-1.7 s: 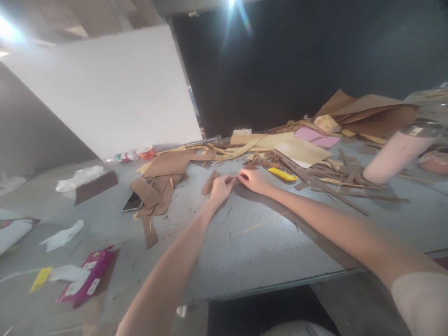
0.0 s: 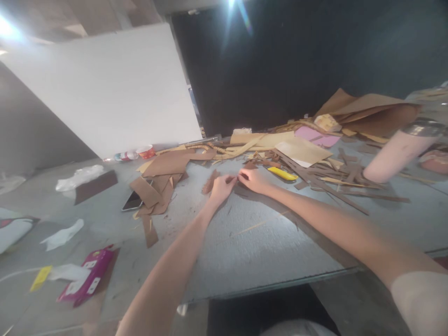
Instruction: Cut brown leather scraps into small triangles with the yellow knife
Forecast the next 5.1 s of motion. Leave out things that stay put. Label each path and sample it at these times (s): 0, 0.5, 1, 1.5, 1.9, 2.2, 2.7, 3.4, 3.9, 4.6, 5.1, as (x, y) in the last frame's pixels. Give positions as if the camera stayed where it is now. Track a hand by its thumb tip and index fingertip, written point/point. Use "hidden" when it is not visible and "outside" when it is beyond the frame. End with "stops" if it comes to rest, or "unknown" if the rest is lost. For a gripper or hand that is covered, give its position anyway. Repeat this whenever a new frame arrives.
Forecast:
notched brown leather strip: (209, 182) (209, 182) (209, 182) (209, 182) (209, 182) (209, 182) (205, 188) (232, 173) stops
small thin brown leather piece: (236, 178) (236, 178) (236, 179) (235, 178) (234, 176) (235, 176) (238, 176) (240, 170) stops
left hand: (236, 179)/(238, 182) (236, 180)/(238, 182) (236, 179)/(238, 183) (235, 179)/(237, 182) (235, 176)/(235, 181) (232, 174)/(233, 179) (221, 179)/(224, 165) (230, 179)/(233, 171) (231, 179)/(234, 169) stops
right hand: (238, 177)/(240, 181) (238, 177)/(240, 181) (238, 177)/(240, 181) (237, 176)/(239, 181) (236, 175)/(241, 181) (237, 177)/(241, 182) (236, 176)/(240, 181) (242, 168)/(244, 174) (241, 170)/(243, 175) stops

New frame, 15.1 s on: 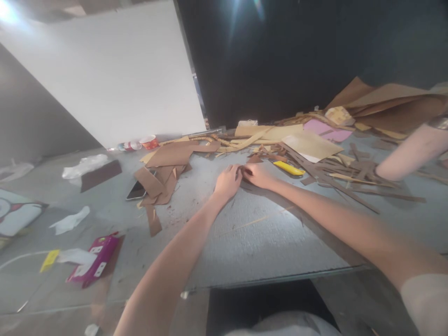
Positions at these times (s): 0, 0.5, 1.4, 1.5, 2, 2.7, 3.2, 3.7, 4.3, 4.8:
right hand: (243, 172)/(244, 177) (243, 172)/(244, 177) (243, 172)/(245, 177) (243, 172)/(245, 177) (243, 172)/(245, 177) (243, 172)/(245, 177) (242, 172)/(245, 177) (242, 172)/(244, 177) (241, 168)/(244, 177) (243, 165)/(241, 163)

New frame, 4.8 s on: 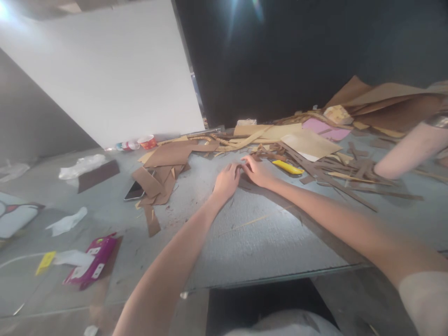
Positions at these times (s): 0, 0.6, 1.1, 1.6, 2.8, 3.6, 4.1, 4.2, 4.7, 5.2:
notched brown leather strip: (239, 168) (237, 167) (238, 167) (234, 167) (220, 170) (218, 170) stops
small thin brown leather piece: hidden hidden hidden hidden (240, 163) (236, 169) (238, 173) (238, 172) (240, 171) (241, 168)
right hand: (242, 165)/(240, 163) (241, 166)/(239, 163) (241, 167)/(238, 167) (255, 159)/(254, 154) (242, 163)/(245, 168) (241, 175)/(231, 171) (237, 176)/(232, 178) (236, 175)/(233, 178) (237, 175)/(237, 178) (239, 164)/(242, 166)

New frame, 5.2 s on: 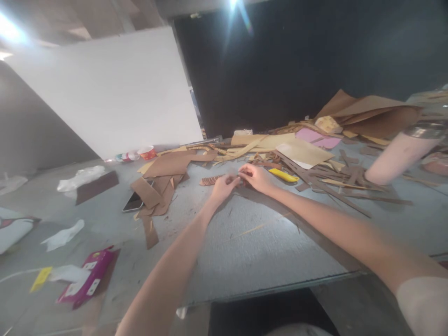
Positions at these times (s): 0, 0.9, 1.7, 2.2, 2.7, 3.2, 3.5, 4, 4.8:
left hand: (239, 177)/(239, 182) (237, 177)/(234, 182) (236, 178)/(235, 183) (236, 180)/(235, 184) (233, 184)/(238, 179) stops
right hand: (237, 173)/(240, 174) (238, 172)/(242, 179) (240, 174)/(241, 179) (238, 178)/(242, 185) (240, 178)/(241, 179) stops

